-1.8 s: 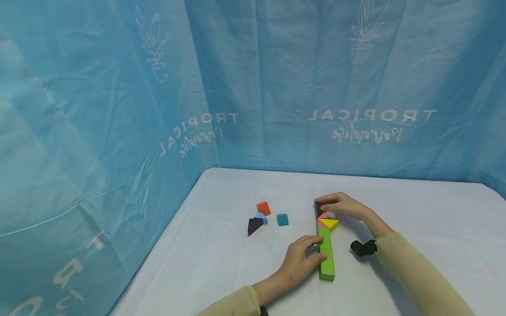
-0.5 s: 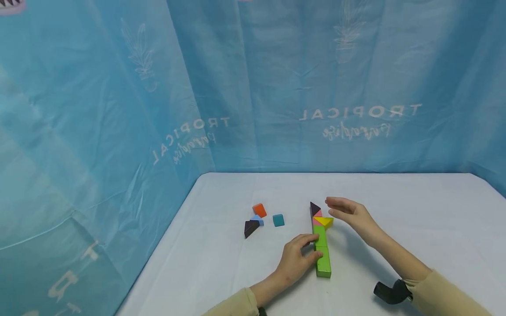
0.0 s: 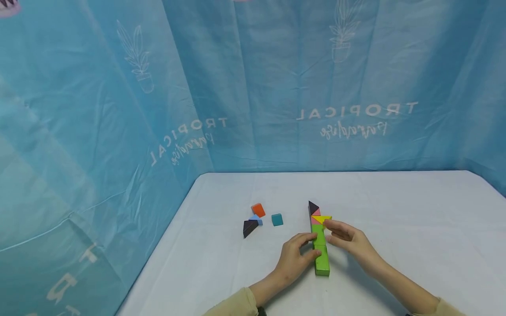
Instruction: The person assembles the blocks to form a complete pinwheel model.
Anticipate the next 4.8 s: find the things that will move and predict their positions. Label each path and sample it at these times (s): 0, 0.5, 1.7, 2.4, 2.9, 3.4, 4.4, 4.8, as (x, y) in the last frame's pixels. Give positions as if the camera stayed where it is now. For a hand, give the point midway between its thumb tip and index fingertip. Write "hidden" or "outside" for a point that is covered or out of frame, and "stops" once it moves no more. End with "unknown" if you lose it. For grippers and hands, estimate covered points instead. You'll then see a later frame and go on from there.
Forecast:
left hand: (313, 241) (314, 242) (283, 210) (277, 206) (270, 205) (267, 208) (268, 212) (270, 213)
right hand: (319, 228) (315, 240) stops

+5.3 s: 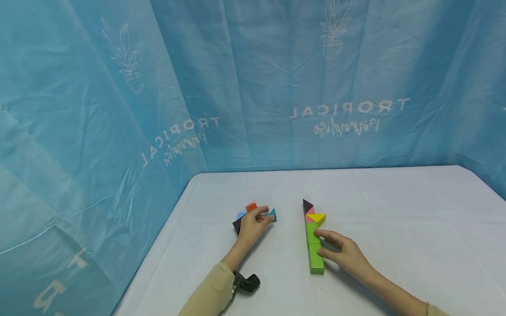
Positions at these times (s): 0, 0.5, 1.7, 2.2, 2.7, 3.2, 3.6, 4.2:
teal triangular block: (272, 215) (274, 216) (278, 218) (282, 215) (298, 209) stops
left hand: (265, 211) (265, 213) (274, 214) (279, 212) (294, 206) (291, 207) (293, 207) (295, 206)

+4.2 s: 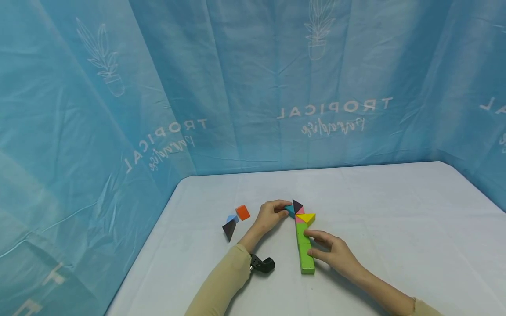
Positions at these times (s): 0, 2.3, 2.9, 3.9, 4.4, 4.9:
dark brown triangular block: (229, 229) (226, 225) (226, 220) (276, 213) (280, 214) (281, 215)
left hand: (284, 207) (220, 226) (220, 217) (272, 208) (276, 210) (275, 211)

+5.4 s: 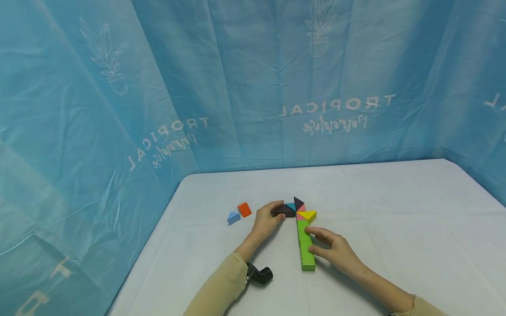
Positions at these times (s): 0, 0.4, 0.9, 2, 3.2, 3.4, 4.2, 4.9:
light blue triangular block: (233, 218) (233, 218) (233, 218) (234, 218) (235, 224) (237, 224) (241, 225) (244, 228)
left hand: (279, 207) (280, 207) (265, 198) (226, 216) (229, 218) (230, 219) (234, 221) (236, 222)

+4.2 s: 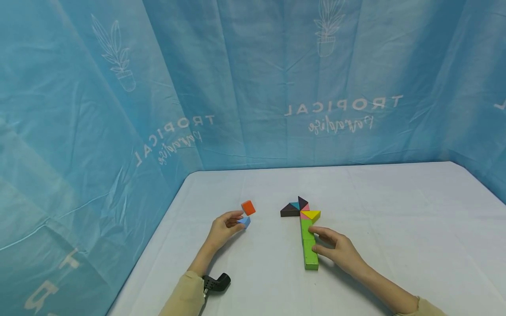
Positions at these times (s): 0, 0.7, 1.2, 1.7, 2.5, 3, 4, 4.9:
light blue triangular block: (245, 222) (248, 225) (251, 227) (250, 228) (259, 219) (288, 212) (290, 221) (294, 215)
left hand: (238, 218) (240, 220) (244, 222) (245, 224) (255, 216) (283, 209) (280, 218) (287, 214)

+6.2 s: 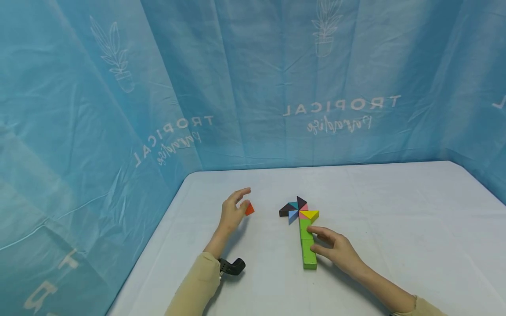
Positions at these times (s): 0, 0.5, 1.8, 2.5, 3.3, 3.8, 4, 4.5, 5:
orange triangular block: (249, 209) (251, 209) (258, 203) (260, 212) (265, 208) (291, 213) (293, 218) (293, 225) (293, 228)
left hand: (245, 194) (242, 204) (248, 197) (253, 209) (259, 209) (285, 214) (287, 220) (287, 225) (283, 221)

